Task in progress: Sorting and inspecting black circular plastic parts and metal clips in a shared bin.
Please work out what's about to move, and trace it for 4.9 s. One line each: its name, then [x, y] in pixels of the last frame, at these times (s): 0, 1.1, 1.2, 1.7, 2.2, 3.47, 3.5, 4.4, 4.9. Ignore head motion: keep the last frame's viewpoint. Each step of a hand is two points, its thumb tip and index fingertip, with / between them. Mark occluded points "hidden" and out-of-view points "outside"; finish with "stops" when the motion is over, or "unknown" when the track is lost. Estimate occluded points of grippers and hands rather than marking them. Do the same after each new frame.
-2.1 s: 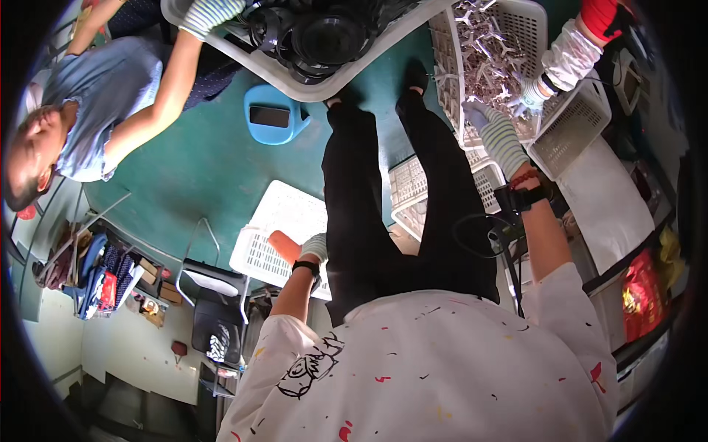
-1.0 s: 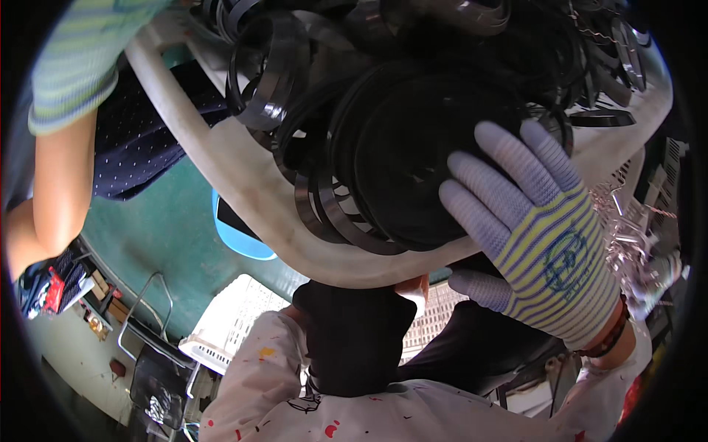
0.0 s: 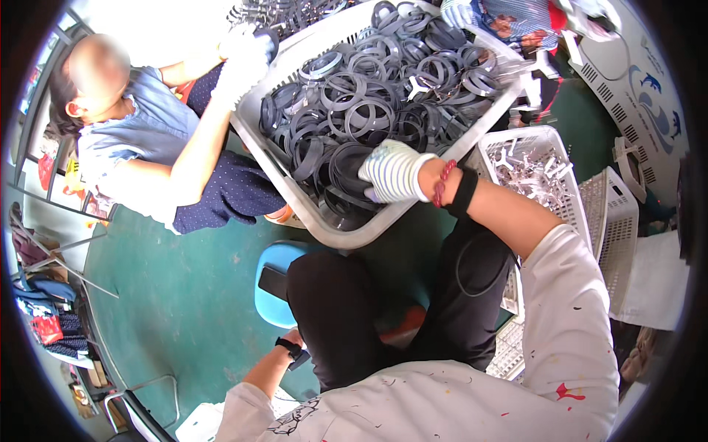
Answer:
three-pronged wavy metal clip: hidden hidden hidden [438, 87] [441, 84] [414, 87] [412, 87] [389, 68] [401, 78]
black plastic ring: hidden hidden hidden hidden [453, 96] [448, 98] [447, 98] [459, 126] [452, 173]
left hand: [321, 314]/[327, 302] [379, 142]/[361, 109] [392, 143]/[374, 109] [371, 91]/[368, 77] [333, 45]/[343, 50] [405, 122]/[382, 90] [407, 124]/[383, 91] [421, 96]/[440, 82] [418, 95]/[424, 71]
right hand: [371, 194]/[377, 179] [408, 125]/[409, 118] [407, 131]/[410, 124] [450, 82]/[444, 77] [466, 78]/[463, 72] [449, 80]/[434, 82] [448, 80]/[433, 82] [436, 103]/[420, 108] [408, 157]/[404, 177]

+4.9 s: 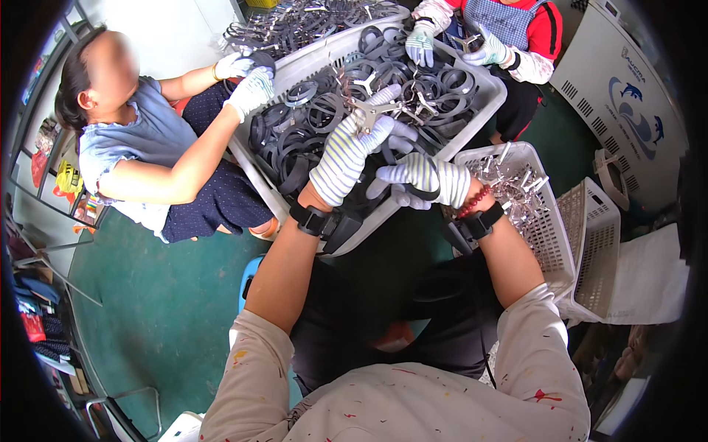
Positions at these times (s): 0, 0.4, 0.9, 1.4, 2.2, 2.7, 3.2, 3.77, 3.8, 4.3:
three-pronged wavy metal clip: [374, 102] [352, 98] [372, 107] [405, 124] [387, 112] [374, 101] [366, 102] [373, 100] [372, 102] [365, 118]
black plastic ring: [420, 188] [377, 148] [433, 85] [426, 101] [405, 94] [380, 101] [375, 92] [377, 94] [376, 95] [369, 125]
left hand: [389, 117]/[396, 95] [349, 104]/[350, 101] [369, 120]/[369, 107] [384, 144]/[390, 129] [373, 138]/[370, 127] [388, 122]/[388, 122] [395, 137]/[413, 133] [386, 130]/[392, 133] [388, 136]/[395, 140] [369, 142]/[372, 133]
right hand: [379, 173]/[377, 192] [415, 115]/[381, 124] [460, 90]/[446, 85] [451, 89]/[444, 86] [414, 104]/[422, 89] [400, 114]/[433, 49] [384, 149]/[394, 68] [387, 131]/[410, 53] [389, 134]/[411, 54] [367, 154]/[375, 117]

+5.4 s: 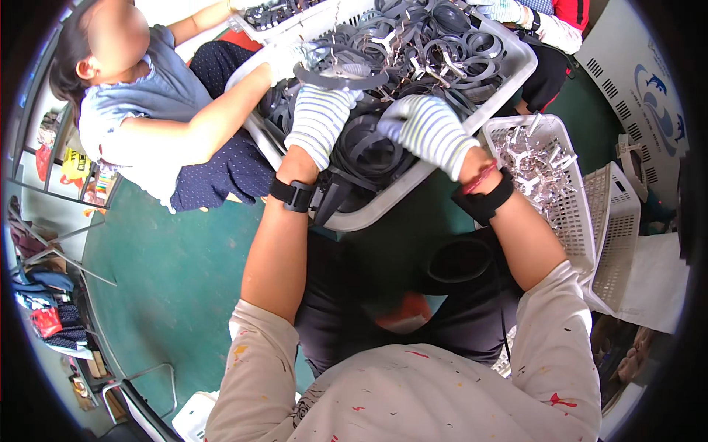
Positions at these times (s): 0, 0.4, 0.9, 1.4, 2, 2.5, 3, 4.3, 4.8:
three-pronged wavy metal clip: [341, 69] [365, 60] [379, 43] [439, 76] [433, 79] [427, 76] [418, 54] [347, 37] [370, 63]
black plastic ring: [341, 80] [362, 77] [375, 56] [415, 84] [412, 89] [418, 85] [410, 77] [351, 46] [365, 76]
black plastic ring: hidden [414, 86] [407, 104] [478, 62] [461, 64] [443, 67] [424, 32] [347, 15] [371, 51]
left hand: [352, 80]/[357, 81] [378, 77]/[380, 76] [394, 59]/[398, 68] [404, 95]/[397, 86] [397, 100]/[391, 92] [401, 92]/[393, 87] [438, 85]/[437, 95] [374, 62]/[389, 52] [382, 86]/[379, 91]
right hand: [380, 126]/[389, 118] [444, 60]/[432, 63] [422, 120]/[414, 93] [506, 51]/[486, 48] [472, 77]/[465, 64] [445, 83]/[444, 54] [472, 61]/[474, 23] [435, 118]/[427, 98] [422, 142]/[411, 129]

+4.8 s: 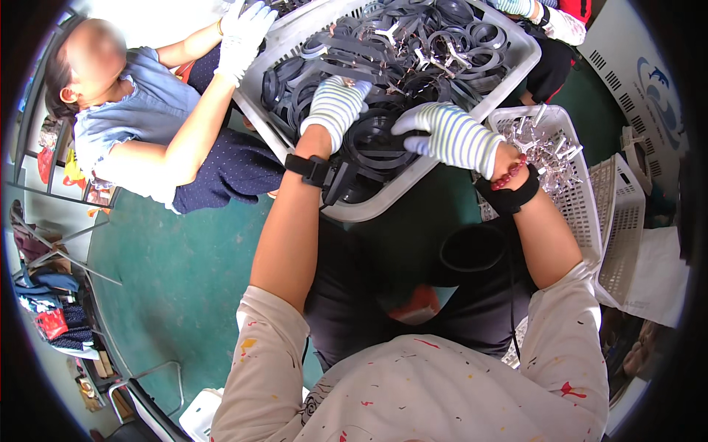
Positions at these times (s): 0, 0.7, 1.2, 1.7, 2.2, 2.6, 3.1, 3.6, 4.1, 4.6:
three-pronged wavy metal clip: [354, 60] [358, 52] [412, 62] [418, 66] [413, 61] [400, 59] [413, 44] [635, 330] [503, 352] hidden
black plastic ring: [350, 73] [363, 69] [389, 92] [395, 87] [389, 83] [381, 86] [407, 64] [629, 331] [498, 355] hidden
black plastic ring: [354, 46] [353, 45] [408, 72] [418, 69] [415, 69] [395, 66] [407, 42] [639, 322] [504, 352] hidden
black plastic ring: [400, 130] [450, 71] [463, 35] [456, 45] [444, 44] [415, 46] [411, 21] [648, 314] [510, 348] hidden
left hand: [368, 83]/[366, 87] [394, 67]/[403, 63] [395, 97]/[387, 89] [387, 99]/[384, 88] [381, 90]/[375, 92] [387, 94]/[385, 88] [440, 98]/[438, 94] [435, 118]/[436, 99] [420, 121]/[423, 107] [364, 143]/[377, 121]
right hand: [412, 143]/[400, 128] [460, 59]/[442, 63] [491, 51]/[478, 43] [482, 66]/[472, 44] [476, 73]/[458, 50] [482, 62]/[471, 46] [429, 110]/[422, 107] [612, 328]/[607, 329] [483, 352]/[484, 352] [550, 333]/[551, 327]

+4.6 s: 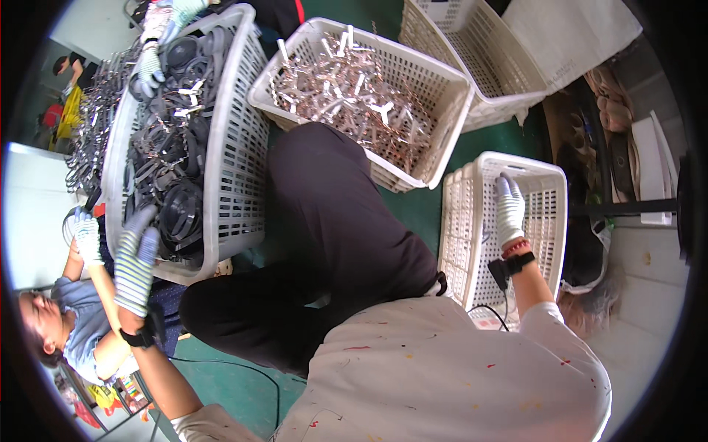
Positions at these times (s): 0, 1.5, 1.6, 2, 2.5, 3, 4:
white basket of metal clips: [360, 102] [360, 102] [360, 102] [365, 127] [380, 107] [377, 78] [313, 61]
left hand: [153, 234]/[152, 213] [248, 227]/[250, 200] [325, 242]/[317, 216] [396, 248]/[387, 227] [361, 193]/[361, 192] [355, 155]/[354, 146] [154, 188]/[158, 177]
right hand: [501, 180]/[499, 174] [473, 180]/[474, 183] [480, 141]/[479, 134] [438, 128]/[449, 123] [451, 129]/[462, 133] [451, 89]/[456, 89] [157, 133]/[164, 134]

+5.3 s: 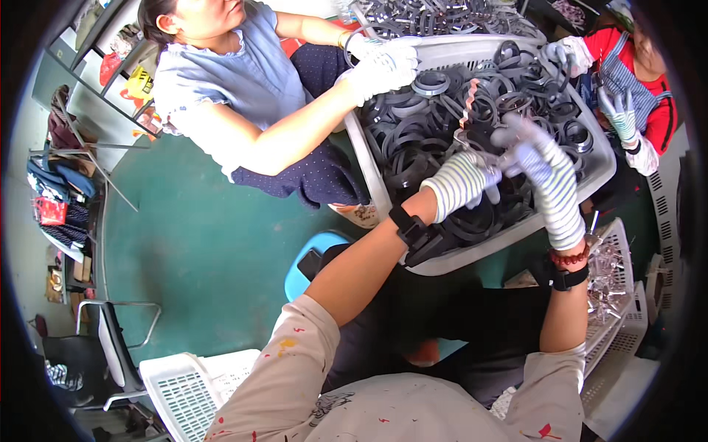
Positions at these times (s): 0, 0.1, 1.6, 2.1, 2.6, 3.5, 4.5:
three-pronged wavy metal clip: [478, 124] [469, 113] [492, 136] [484, 134] [489, 152] [488, 133] [494, 126]
black plastic ring: hidden hidden [522, 177] [518, 148] [518, 146] [508, 137] [486, 140]
left hand: [497, 172]/[499, 176] [484, 156]/[488, 154] [490, 167]/[495, 152] [477, 140]/[474, 124] [465, 168]/[473, 162] [467, 154]/[470, 143] [488, 159]/[486, 158]
right hand: [525, 142]/[509, 130] [536, 142]/[525, 128] [535, 155]/[526, 151] [548, 149]/[534, 146] [534, 170]/[530, 152] [514, 159]/[524, 130] [491, 173]/[514, 135]

